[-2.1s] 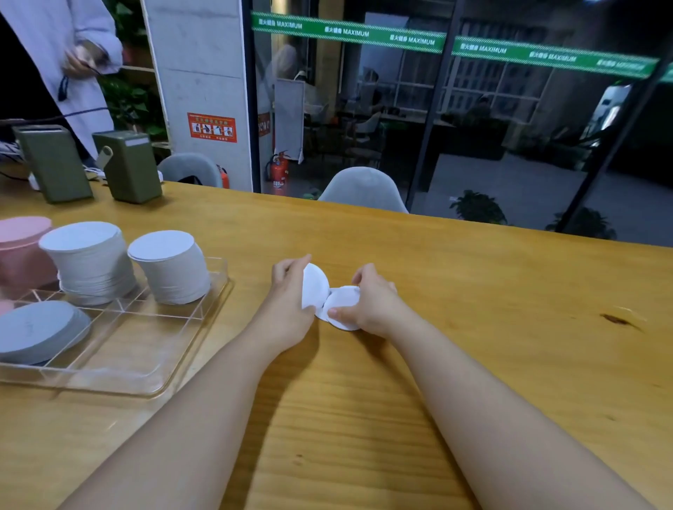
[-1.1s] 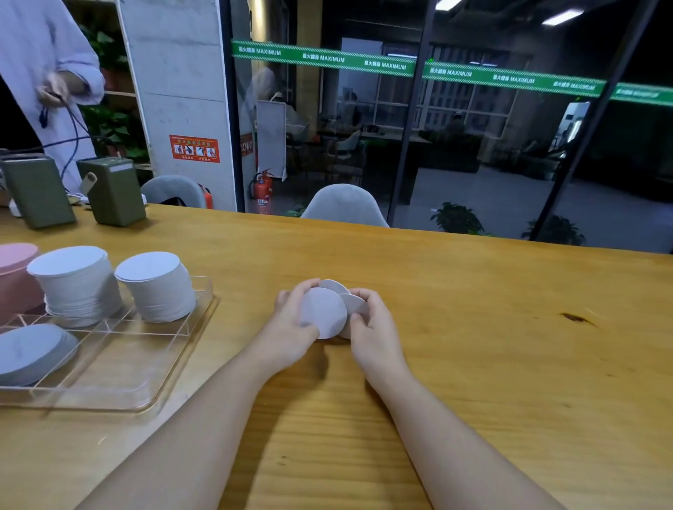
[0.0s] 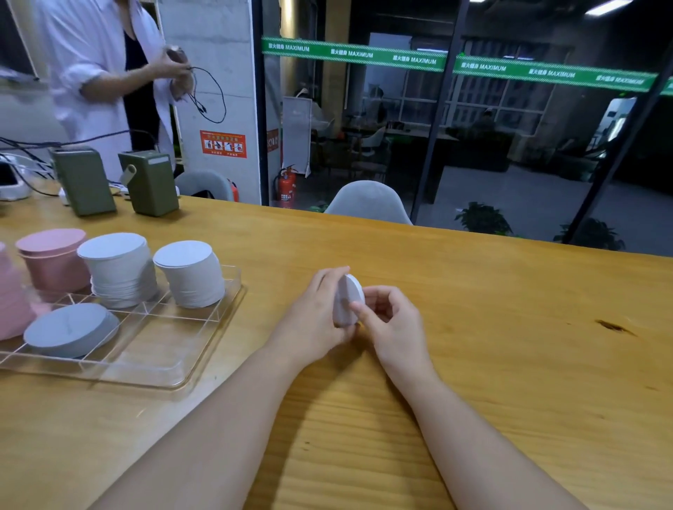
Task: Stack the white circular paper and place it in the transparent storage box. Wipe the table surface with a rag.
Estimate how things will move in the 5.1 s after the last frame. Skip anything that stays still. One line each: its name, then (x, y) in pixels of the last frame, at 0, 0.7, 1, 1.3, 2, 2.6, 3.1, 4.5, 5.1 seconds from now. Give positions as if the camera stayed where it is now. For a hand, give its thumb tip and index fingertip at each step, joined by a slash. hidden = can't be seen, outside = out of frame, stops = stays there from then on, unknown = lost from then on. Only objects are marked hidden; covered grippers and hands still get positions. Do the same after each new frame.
stack of white paper circles: (348, 300) (199, 231) (185, 244) (190, 242) (196, 246) (191, 245) (191, 245) hidden hidden
left hand: (357, 321)/(348, 262) (218, 248)/(195, 202) (199, 256)/(188, 224) (208, 251)/(194, 226) (215, 249)/(188, 218) (309, 303)/(283, 276) (479, 380)/(505, 388) (594, 370)/(625, 375) (571, 351)/(602, 351)
right hand: (353, 300)/(358, 293) (337, 319)/(331, 313) (328, 327)/(322, 317) (327, 327)/(319, 316) (329, 325)/(323, 315) (370, 349)/(394, 305) (642, 458)/(625, 440) outside outside

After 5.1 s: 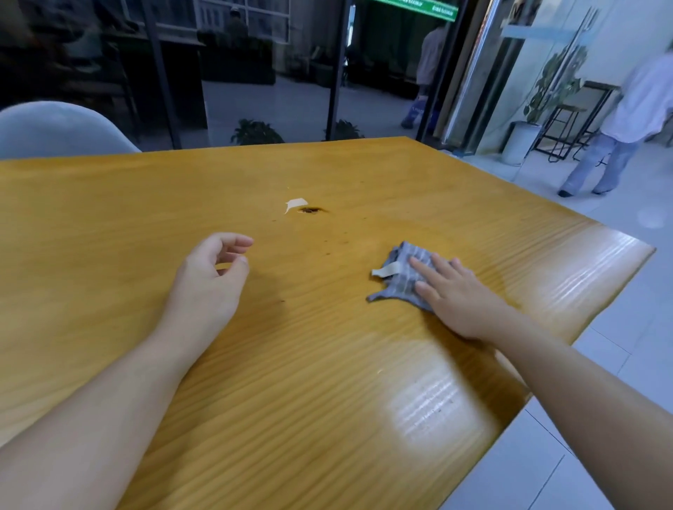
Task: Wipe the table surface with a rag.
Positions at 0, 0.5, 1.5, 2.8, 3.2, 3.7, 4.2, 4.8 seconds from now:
grey checked rag: (408, 276) (385, 214) (282, 182) (325, 250) (341, 190) (304, 204) (292, 211) (324, 242)
left hand: (243, 252)/(256, 243) (241, 242)/(249, 231) (233, 241)/(242, 225) (221, 237)/(227, 215) (224, 237)/(230, 216) (226, 240)/(230, 217) stops
right hand: (421, 281)/(416, 255) (384, 215)/(390, 203) (291, 181)/(286, 176) (347, 248)/(322, 247) (358, 190)/(352, 189) (306, 178)/(306, 200) (293, 210)/(299, 204) (327, 243)/(322, 231)

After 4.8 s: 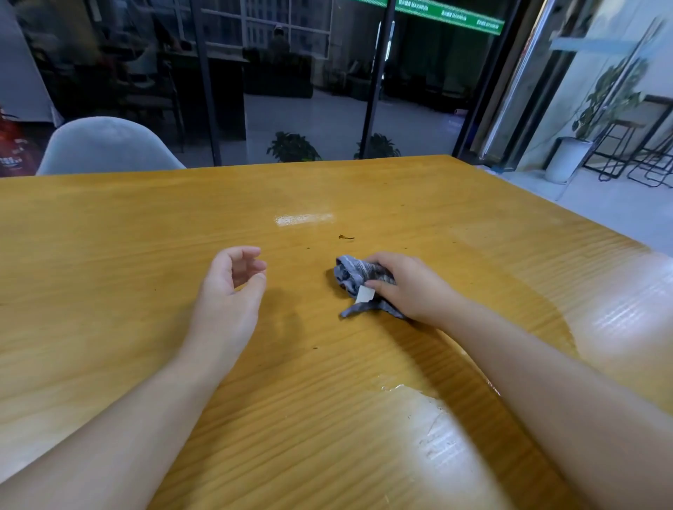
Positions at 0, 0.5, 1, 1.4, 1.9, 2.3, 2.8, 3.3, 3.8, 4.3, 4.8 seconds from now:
grey checked rag: (364, 283) (353, 221) (349, 249) (334, 220) (348, 255) (340, 225) (340, 236) (356, 248) (368, 261) (347, 239) (388, 213)
right hand: (365, 279)/(360, 263) (372, 226)/(359, 208) (360, 252)/(359, 251) (356, 221)/(354, 229) (362, 254)/(348, 249) (356, 222)/(343, 223) (354, 231)/(338, 229) (369, 239)/(358, 250) (377, 258)/(365, 257) (361, 236)/(347, 236) (400, 210)/(387, 201)

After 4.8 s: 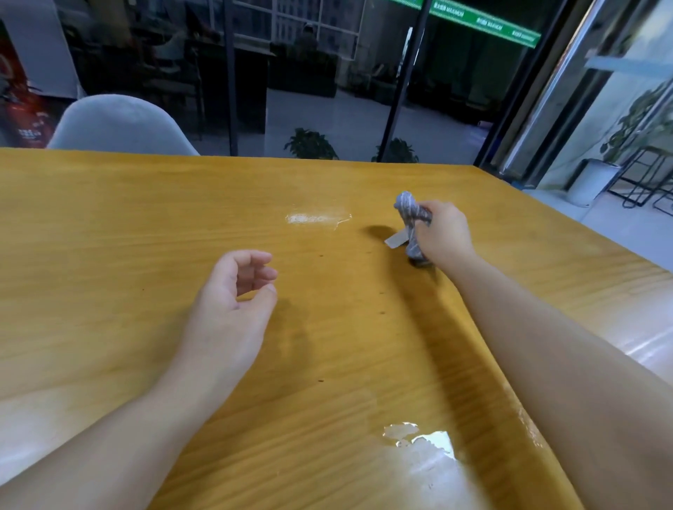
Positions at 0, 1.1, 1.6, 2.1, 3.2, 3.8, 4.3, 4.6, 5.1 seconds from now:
grey checked rag: (412, 224) (380, 320) (460, 271) (365, 255) (527, 407) (397, 230) (328, 314) (460, 376) (535, 473)
left hand: (277, 282)/(278, 255) (264, 286)/(271, 258) (279, 288)/(282, 262) (281, 288)/(286, 258) (299, 311)/(306, 287) (293, 302)/(300, 270) (277, 289)/(291, 263) (290, 301)/(306, 277) (290, 301)/(306, 278)
right hand: (427, 222)/(413, 211) (420, 312)/(372, 319) (476, 280)/(470, 267) (401, 256)/(351, 238) (523, 460)/(497, 390) (377, 238)/(382, 230) (335, 323)/(313, 314) (473, 380)/(456, 375) (543, 487)/(509, 451)

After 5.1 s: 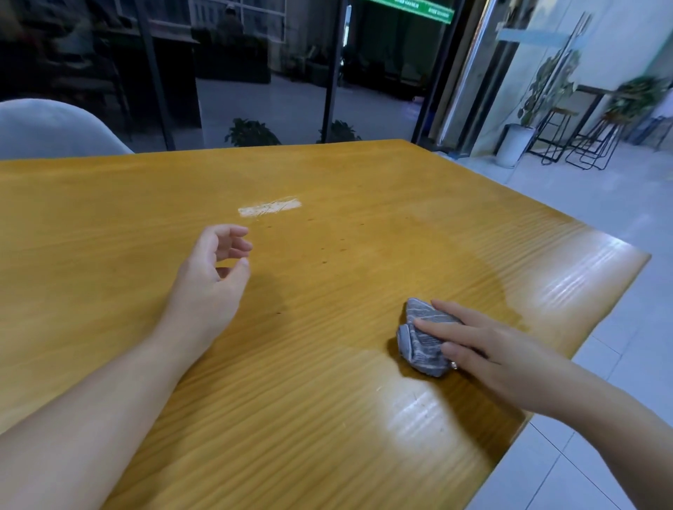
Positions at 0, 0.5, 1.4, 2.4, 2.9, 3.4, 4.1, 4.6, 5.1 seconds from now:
grey checked rag: (427, 336) (325, 281) (295, 214) (349, 210) (267, 218) (377, 306) (380, 228) (316, 256) (411, 300)
left hand: (244, 258)/(253, 234) (247, 257)/(251, 234) (247, 250)/(246, 228) (247, 256)/(254, 236) (251, 255)/(253, 234) (263, 278)/(276, 258) (218, 312)/(240, 305) (223, 310)/(242, 303) (237, 326)/(256, 318)
right hand: (434, 346)/(409, 326) (329, 287)/(305, 269) (304, 213)/(290, 204) (355, 209)/(351, 199) (274, 219)/(259, 209) (383, 309)/(362, 294) (380, 244)/(385, 219) (334, 256)/(297, 250) (421, 308)/(385, 291)

